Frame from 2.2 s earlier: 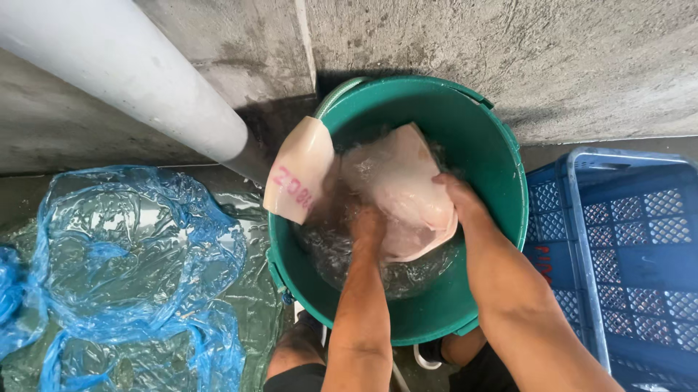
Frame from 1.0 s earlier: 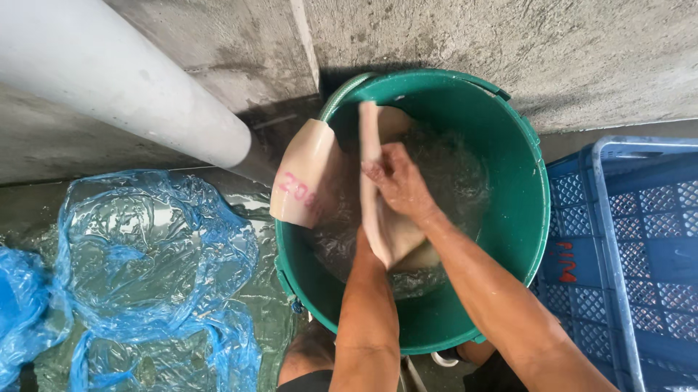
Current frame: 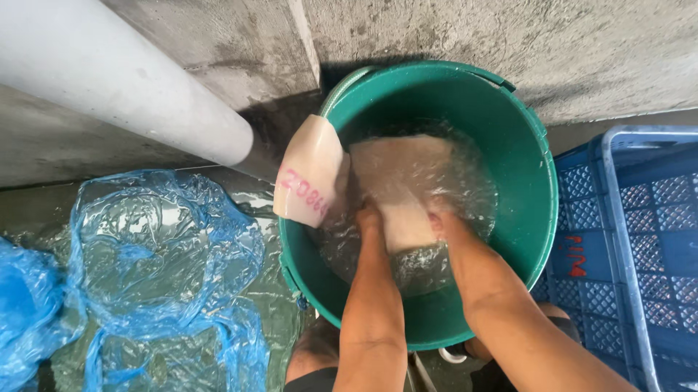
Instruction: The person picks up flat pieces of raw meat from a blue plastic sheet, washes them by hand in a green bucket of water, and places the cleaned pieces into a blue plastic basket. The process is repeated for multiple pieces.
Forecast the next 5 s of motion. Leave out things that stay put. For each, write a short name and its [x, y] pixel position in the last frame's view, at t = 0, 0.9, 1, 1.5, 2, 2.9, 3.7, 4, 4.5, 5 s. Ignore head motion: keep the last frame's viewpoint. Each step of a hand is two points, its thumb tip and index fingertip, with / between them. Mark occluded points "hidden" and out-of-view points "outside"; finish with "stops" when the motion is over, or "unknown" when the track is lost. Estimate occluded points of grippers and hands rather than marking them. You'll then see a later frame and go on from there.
pale pork skin slab: [401, 187] [418, 216] [411, 239] [400, 209] [396, 227] [393, 225] [389, 224] [392, 223] [366, 233] [438, 284]
pork skin slab with pink 208648 stamp: [310, 172] [310, 172] [310, 172] [310, 172] [310, 172] [310, 172] [301, 186] [300, 183] [420, 202] [390, 234]
left hand: [375, 199]/[370, 202] [408, 246]/[396, 244] [405, 248]/[397, 246] [362, 179]/[359, 189] [366, 186]/[342, 173] [387, 237]/[379, 218] [384, 231]/[379, 215] [385, 230]/[380, 215] [359, 224]/[352, 208] [356, 226]/[364, 210]
right hand: [418, 186]/[414, 188] [364, 190]/[364, 173] [382, 181]/[385, 164] [380, 238]/[382, 186] [413, 228]/[421, 222] [374, 187]/[361, 127] [304, 173]/[300, 162] [308, 173]/[304, 166] [496, 223]/[466, 178] [406, 241]/[395, 228]

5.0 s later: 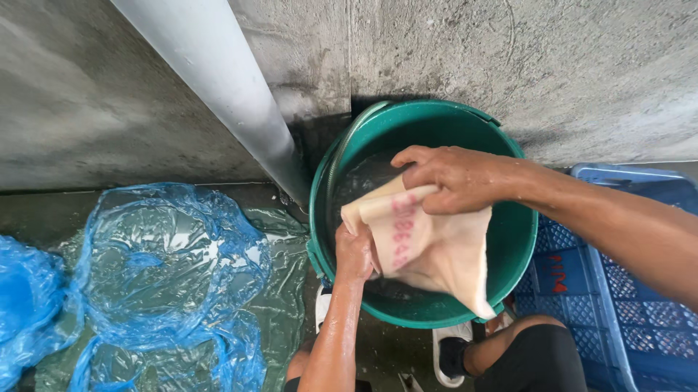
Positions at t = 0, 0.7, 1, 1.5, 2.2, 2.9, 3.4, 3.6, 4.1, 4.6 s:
pale pork skin slab: [449, 256] [377, 213] [399, 214] outside outside hidden hidden hidden hidden hidden
pork skin slab with pink 208648 stamp: [401, 226] [402, 240] [422, 244] [691, 307] outside [615, 367] [634, 369] stops
left hand: [372, 220]/[377, 207] [383, 226]/[384, 211] [364, 249]/[392, 201] [567, 314]/[580, 263] outside [578, 379]/[619, 350] outside [657, 380]/[677, 334] [603, 342]/[622, 291] [413, 315]/[383, 270]
right hand: [428, 207]/[418, 200] [434, 226]/[417, 204] [467, 240]/[445, 214] outside outside outside/[667, 386] [675, 379]/outside [667, 360]/outside [618, 342]/[685, 309] [444, 288]/[464, 240]

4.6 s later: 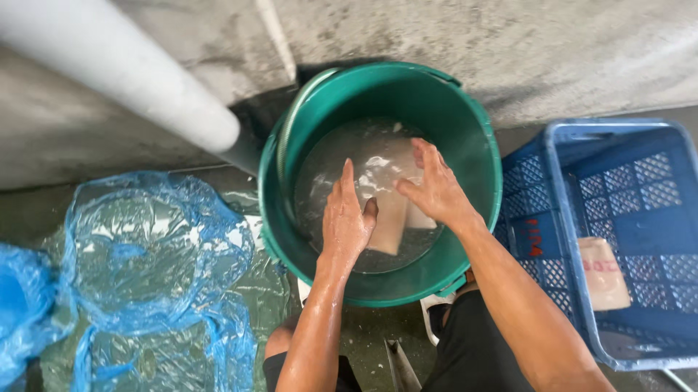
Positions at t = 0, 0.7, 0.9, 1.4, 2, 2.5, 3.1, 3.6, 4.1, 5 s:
pork skin slab with red 204464 stamp: [387, 212] [366, 213] [357, 193] [386, 235] [370, 196] [356, 190] [355, 189] [374, 198] [357, 203] [302, 141]
left hand: [371, 206]/[344, 164] [335, 172]/[336, 195] [309, 168]/[323, 173] [382, 230]/[380, 238] [353, 190]/[368, 188] [335, 186]/[356, 190] [345, 197]/[361, 191] [358, 196]/[374, 197] [351, 205]/[355, 209] [314, 213]/[320, 192]
right hand: [402, 188]/[422, 146] [355, 186]/[353, 180] [378, 197]/[376, 195] [365, 194]/[360, 192] [377, 193]/[383, 191] [366, 185]/[365, 181] [344, 209]/[349, 180] [370, 188]/[374, 178] [372, 187]/[376, 189] [365, 101]/[352, 94]

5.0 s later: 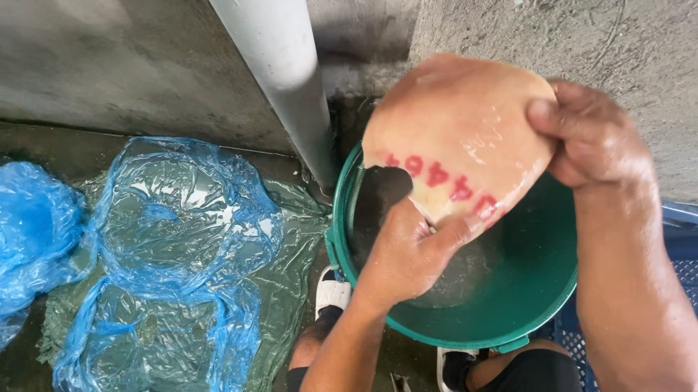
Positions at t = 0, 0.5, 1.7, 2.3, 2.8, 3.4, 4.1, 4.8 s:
pork skin slab with red 204464 stamp: [458, 136] [363, 151] stops
plain tan pork skin slab: hidden hidden [427, 215] [425, 204] [403, 205] [412, 194] [416, 205] [414, 229]
left hand: [474, 218]/[477, 196] [353, 176]/[354, 164] [413, 212]/[402, 176] [423, 209]/[408, 211] [399, 202]/[410, 213] [412, 204]/[422, 203] [413, 205]/[422, 204] [389, 194]/[400, 195]
right hand: [536, 107]/[507, 97] [381, 109]/[381, 106] [422, 218]/[433, 227] [467, 157]/[479, 145] [424, 214]/[429, 195] [426, 196]/[432, 182] [419, 190]/[419, 180] [392, 203]/[393, 179]

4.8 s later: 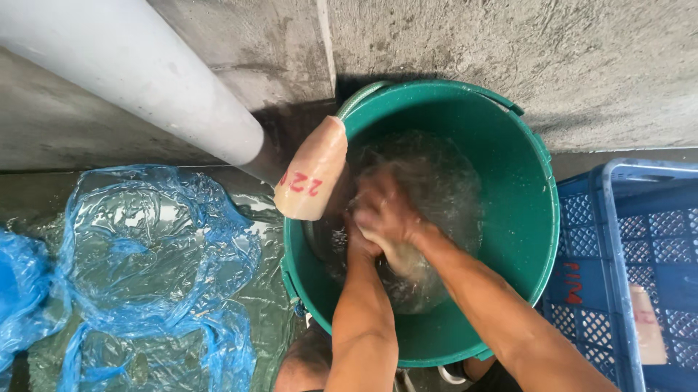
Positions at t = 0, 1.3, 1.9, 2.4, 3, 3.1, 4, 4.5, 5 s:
pork skin slab with red 204464 stamp: [313, 170] [313, 170] [313, 170] [313, 170] [316, 181] [317, 184] [317, 159] [485, 229] [420, 243]
plain tan pork skin slab: [395, 234] [399, 205] [418, 177] [421, 234] [382, 218] [382, 219] [361, 199] [360, 199] [367, 240]
left hand: [365, 199]/[378, 198] [390, 211]/[385, 216] [398, 177]/[384, 139] [415, 243]/[404, 212] [389, 236]/[388, 221] [388, 235]/[386, 219] [363, 221]/[359, 208] [356, 211]/[353, 200] [396, 245]/[402, 222]
right hand: [366, 212]/[365, 186] [413, 228]/[420, 213] [452, 184]/[440, 161] [447, 232]/[432, 210] [347, 185]/[298, 146] [333, 169]/[306, 147] [313, 140]/[333, 133] [561, 219]/[541, 201] [443, 236]/[430, 225]

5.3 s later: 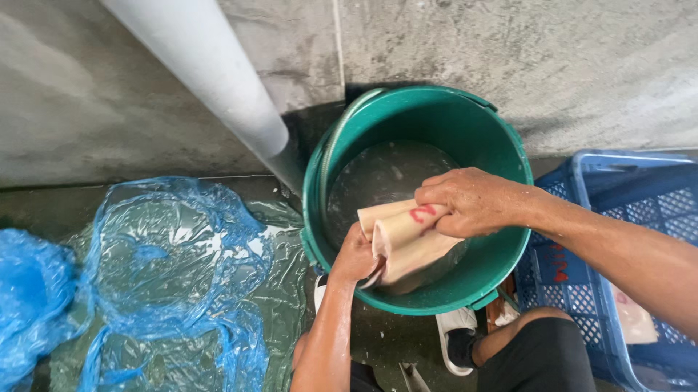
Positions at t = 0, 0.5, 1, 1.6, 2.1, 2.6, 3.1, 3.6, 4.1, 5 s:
pork skin slab with red 204464 stamp: [412, 236] [570, 291] outside [671, 360] [633, 305] [632, 267] stops
plain tan pork skin slab: [382, 212] [568, 243] outside outside [617, 321] hidden hidden hidden hidden hidden
left hand: [390, 235]/[395, 222] [508, 301]/[520, 269] outside [635, 343]/[640, 320] [648, 380]/[671, 324] outside [612, 264]/[615, 207] [419, 244]/[402, 200] [408, 246]/[408, 207] [406, 220]/[406, 219]
right hand: [445, 222]/[429, 211] outside outside outside [692, 373]/outside outside [638, 262]/[684, 220] [454, 213]/[469, 183] [404, 240]/[407, 239] [417, 165]/[416, 162]

